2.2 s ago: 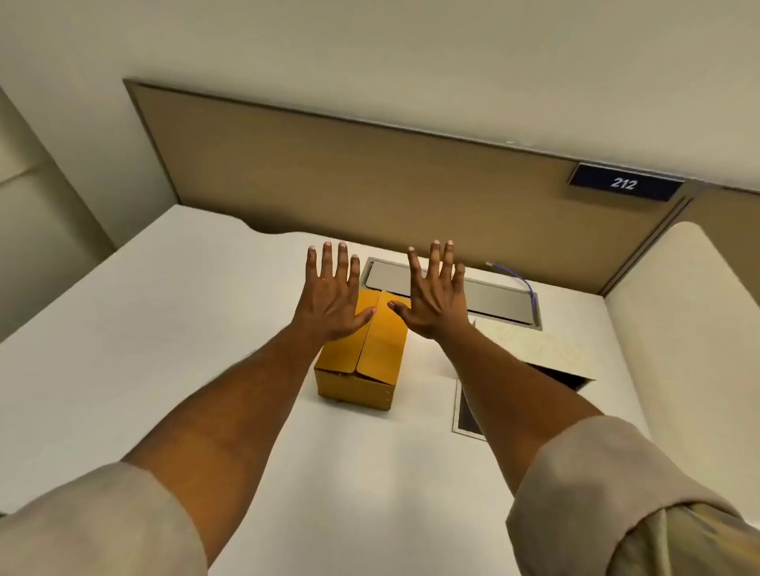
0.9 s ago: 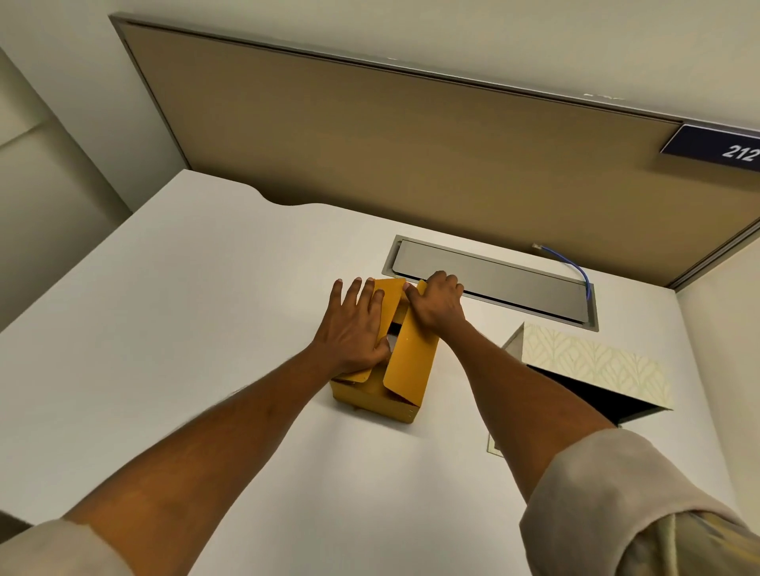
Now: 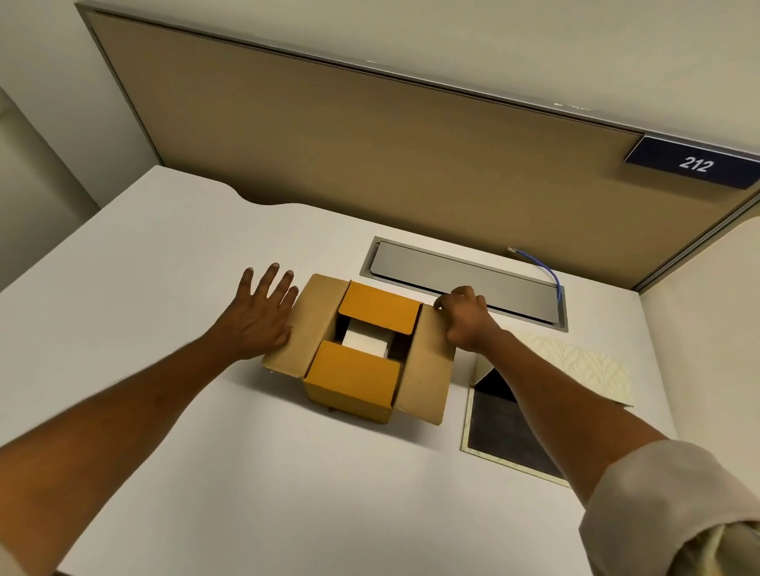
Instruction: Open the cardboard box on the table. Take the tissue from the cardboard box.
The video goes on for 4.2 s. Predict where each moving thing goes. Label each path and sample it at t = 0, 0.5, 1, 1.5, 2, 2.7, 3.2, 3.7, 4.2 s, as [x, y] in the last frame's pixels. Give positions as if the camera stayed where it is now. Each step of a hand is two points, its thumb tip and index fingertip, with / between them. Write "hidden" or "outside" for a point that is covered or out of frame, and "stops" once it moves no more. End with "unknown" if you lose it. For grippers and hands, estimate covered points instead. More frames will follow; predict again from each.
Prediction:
left hand: [290, 323]/[283, 291] [341, 321]/[313, 271] [358, 339]/[335, 264] [349, 376]/[321, 283] [335, 438]/[325, 333] [360, 353]/[352, 277] [359, 379]/[354, 315] [356, 385]/[350, 326] [356, 387]/[350, 328]
right hand: [448, 334]/[438, 307] [386, 340]/[388, 297] [399, 296]/[404, 280] [409, 261]/[433, 251] [406, 271]/[432, 261] [380, 316]/[394, 312] [362, 329]/[393, 338] [364, 326]/[388, 340] [364, 329]/[378, 340]

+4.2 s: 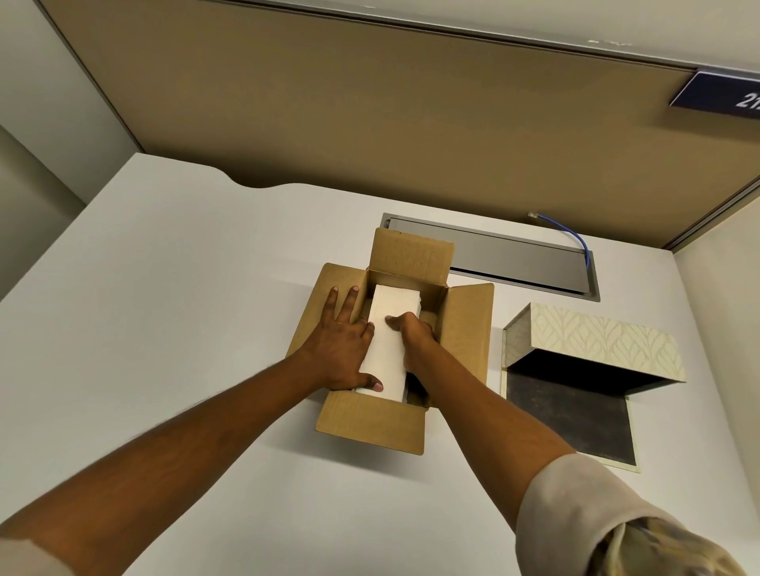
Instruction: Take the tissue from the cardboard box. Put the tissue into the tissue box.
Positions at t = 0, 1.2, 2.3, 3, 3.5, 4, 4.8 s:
stack of white tissues: [387, 342] [424, 313] [679, 404] [620, 419] [614, 418] [607, 419] [599, 418]
left hand: [386, 385]/[371, 319] [423, 351]/[385, 260] [560, 418]/[610, 339] [547, 429]/[594, 378] [543, 432]/[590, 379] [552, 440]/[585, 375] [573, 442]/[527, 381]
right hand: [386, 320]/[401, 329] [410, 276]/[429, 278] [681, 381]/[665, 379] [630, 416]/[644, 409] [605, 425]/[629, 386] [608, 440]/[615, 398] [603, 415]/[620, 395]

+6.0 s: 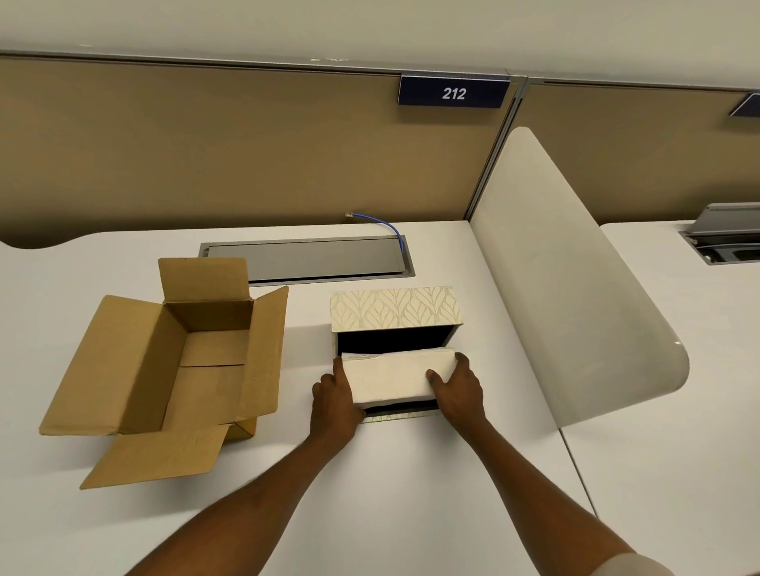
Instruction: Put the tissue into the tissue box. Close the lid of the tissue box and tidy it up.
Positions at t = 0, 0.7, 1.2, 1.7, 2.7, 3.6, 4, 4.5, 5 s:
stack of white tissues: [398, 376] [399, 376] [398, 376] [400, 376] [404, 394] stops
cream leaf-patterned tissue box: [395, 335] [395, 335] [395, 335] [395, 335] [396, 338] [397, 357] [399, 354] stops
left hand: [368, 413]/[339, 359] [371, 413]/[340, 354] [370, 416]/[353, 353] [383, 410]/[355, 341] [386, 413]/[375, 325] [360, 420]/[355, 338] [364, 408]/[355, 330] [363, 418]/[358, 344] [372, 413]/[358, 333]
right hand: [428, 371]/[454, 356] [430, 372]/[456, 356] [430, 372]/[455, 357] [433, 367]/[465, 348] [412, 365]/[422, 328] [431, 422]/[444, 358] [437, 416]/[448, 351] [457, 383]/[450, 349] [436, 416]/[453, 339]

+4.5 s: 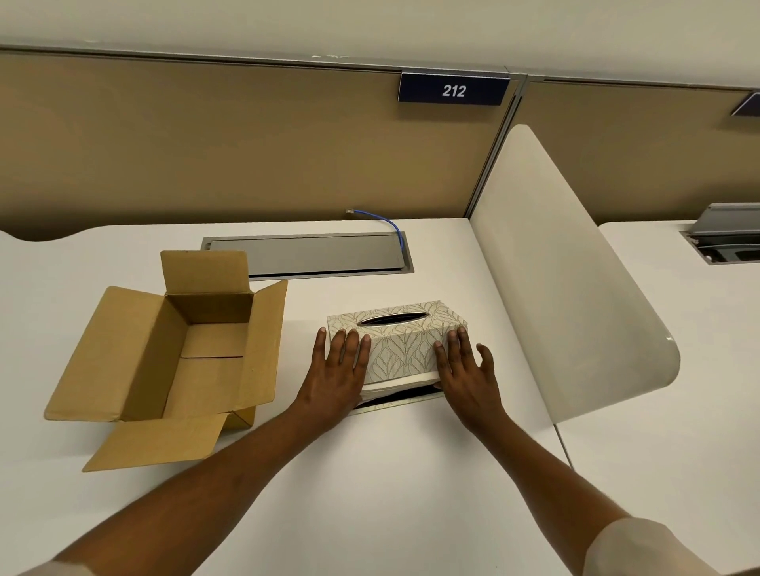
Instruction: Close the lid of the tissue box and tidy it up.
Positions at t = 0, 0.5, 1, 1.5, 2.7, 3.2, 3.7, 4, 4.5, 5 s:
stack of white tissues: [399, 385] [399, 385] [397, 371] [395, 383] [395, 383] [395, 383] [400, 372] stops
cream leaf-patterned tissue box: [399, 349] [398, 346] [400, 339] [397, 345] [394, 351] [394, 344] [400, 338] stops
left hand: [360, 410]/[355, 337] [368, 405]/[356, 326] [375, 386]/[356, 304] [369, 410]/[358, 326] [346, 409]/[357, 343] [376, 378]/[361, 326] [359, 349]/[360, 316] [363, 333]/[363, 308] stops
right hand: [453, 377]/[446, 344] [432, 410]/[450, 334] [435, 388]/[446, 322] [430, 389]/[447, 325] [414, 394]/[449, 336] [405, 378]/[442, 315] [376, 417]/[371, 411] [366, 399]/[351, 384] [356, 412]/[345, 391] [359, 390]/[355, 389]

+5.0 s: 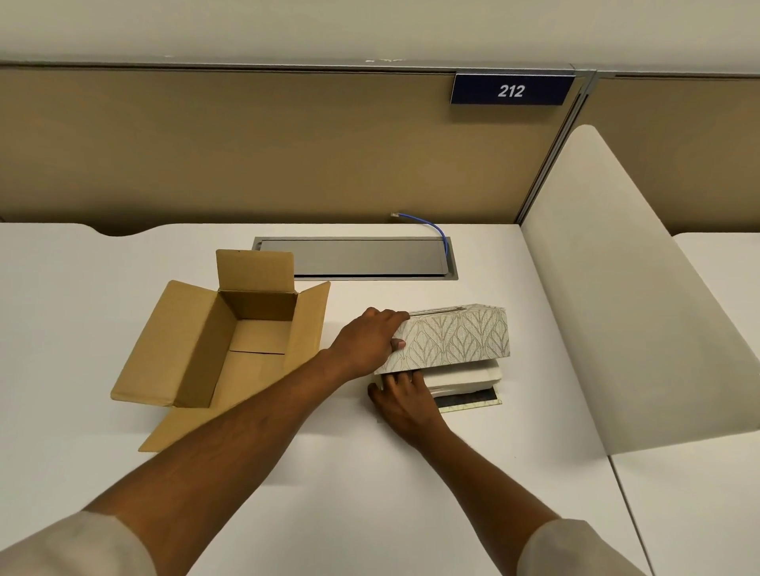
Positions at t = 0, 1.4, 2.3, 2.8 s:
cream leaf-patterned tissue box: [442, 344] [442, 346] [436, 358] [438, 365]
left hand: [401, 338]/[405, 311] [402, 341]/[406, 313] [398, 379]/[404, 350] [383, 404]/[408, 371]
right hand: [395, 397]/[391, 396] [384, 410]/[384, 391] [497, 387]/[495, 340] [483, 419]/[496, 368]

